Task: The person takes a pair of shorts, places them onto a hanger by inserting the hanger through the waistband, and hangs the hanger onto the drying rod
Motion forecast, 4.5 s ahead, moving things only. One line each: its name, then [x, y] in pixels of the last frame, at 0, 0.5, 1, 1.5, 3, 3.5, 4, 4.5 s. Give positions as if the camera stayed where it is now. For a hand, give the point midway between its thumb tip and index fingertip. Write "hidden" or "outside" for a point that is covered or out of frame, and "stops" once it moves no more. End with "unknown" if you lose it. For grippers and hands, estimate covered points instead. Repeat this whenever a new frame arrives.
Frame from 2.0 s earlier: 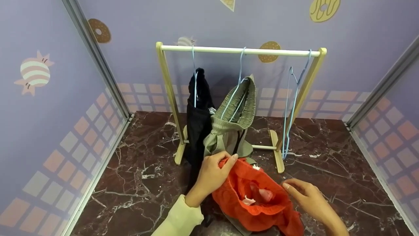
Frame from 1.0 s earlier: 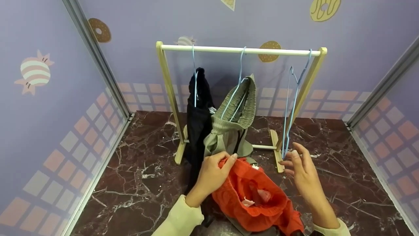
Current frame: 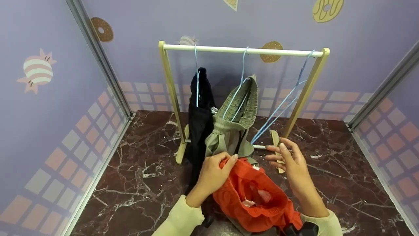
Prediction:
blue wire hanger: [286, 105] [288, 103] [287, 104] [291, 103] stops
right hand: [277, 138] [272, 137] [268, 133] [265, 135] [295, 139] [295, 135] stops

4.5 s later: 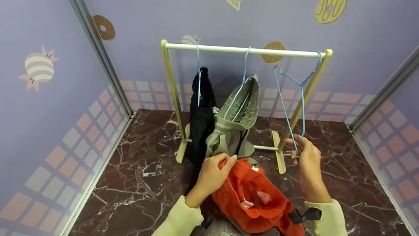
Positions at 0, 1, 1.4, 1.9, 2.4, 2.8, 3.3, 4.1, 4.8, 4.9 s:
orange shorts: [253, 200] [253, 200] [253, 200] [253, 200] [254, 199] [254, 199] [252, 198] [244, 193] [234, 190] [233, 190]
blue wire hanger: [295, 104] [306, 99] [305, 102] [311, 109] [309, 117] [310, 123] [307, 132] [288, 153] [277, 166] [276, 168]
left hand: [233, 159] [233, 159] [232, 158] [231, 158] [231, 157] [231, 155] [229, 150] [216, 139] [201, 128] [199, 127]
right hand: [296, 133] [304, 134] [306, 140] [308, 149] [308, 160] [308, 168] [308, 176] [305, 186] [308, 195] [309, 196]

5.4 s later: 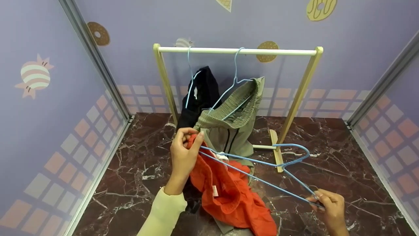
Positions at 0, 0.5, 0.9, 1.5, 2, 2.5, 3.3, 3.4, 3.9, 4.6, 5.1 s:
orange shorts: [227, 190] [227, 191] [227, 191] [227, 192] [230, 195] [231, 198] stops
blue wire hanger: [271, 173] [269, 168] [266, 169] [261, 174] [253, 174] [250, 175] [246, 176] [245, 176] [241, 176] stops
left hand: [197, 130] [204, 133] [203, 134] [207, 136] [218, 144] [231, 154] [239, 163] [239, 163] [236, 162] [231, 155] [233, 155]
right hand: [311, 194] [315, 193] [316, 198] [320, 202] [313, 204] [309, 199] [304, 201] [303, 202] [299, 200] [288, 196] [258, 195]

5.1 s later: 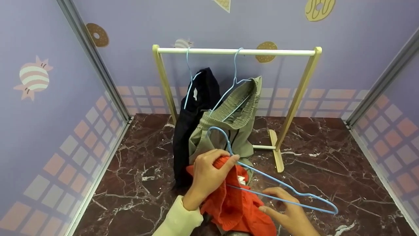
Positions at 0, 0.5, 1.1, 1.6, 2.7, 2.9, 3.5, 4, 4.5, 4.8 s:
orange shorts: [232, 200] [234, 201] [235, 202] [236, 202] [240, 202] [243, 201] [254, 201] [262, 200] [266, 201] [266, 201]
blue wire hanger: [240, 175] [243, 176] [248, 178] [250, 179] [240, 173] [238, 173] [238, 172] [238, 174] [242, 176] [241, 177]
left hand: [233, 156] [235, 156] [241, 158] [242, 159] [229, 153] [228, 152] [226, 153] [228, 156] [233, 161] [234, 162]
right hand: [258, 195] [247, 194] [240, 191] [245, 185] [256, 195] [269, 192] [296, 192] [310, 187] [315, 181] [316, 181]

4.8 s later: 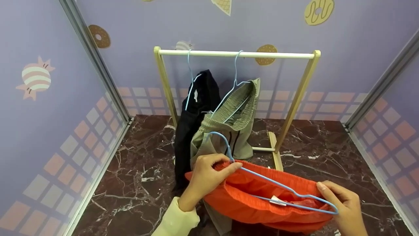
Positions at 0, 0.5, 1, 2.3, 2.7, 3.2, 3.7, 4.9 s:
orange shorts: [265, 203] [264, 202] [264, 202] [264, 203] [264, 202] [265, 203] [262, 203] [254, 200]
left hand: [234, 163] [233, 161] [231, 160] [229, 168] [228, 166] [230, 167] [230, 170] [236, 174]
right hand: [315, 183] [315, 184] [316, 183] [317, 181] [319, 182] [319, 180] [312, 180] [298, 180]

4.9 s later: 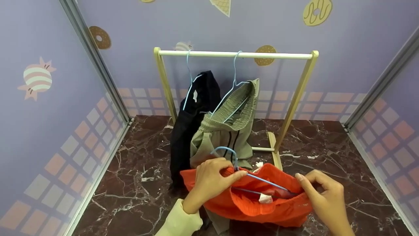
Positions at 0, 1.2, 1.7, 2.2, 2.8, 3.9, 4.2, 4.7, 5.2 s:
orange shorts: [253, 199] [251, 199] [250, 201] [249, 202] [251, 200] [260, 198] [261, 198] [265, 198] [265, 202]
blue wire hanger: [239, 180] [236, 178] [236, 180] [239, 180] [245, 178] [259, 172] [262, 172] [265, 173] [267, 178]
left hand: [235, 173] [231, 168] [232, 171] [235, 172] [232, 171] [222, 164] [220, 163] stops
right hand: [297, 179] [297, 189] [287, 190] [279, 189] [287, 187] [304, 186] [305, 187] [309, 192] [312, 201]

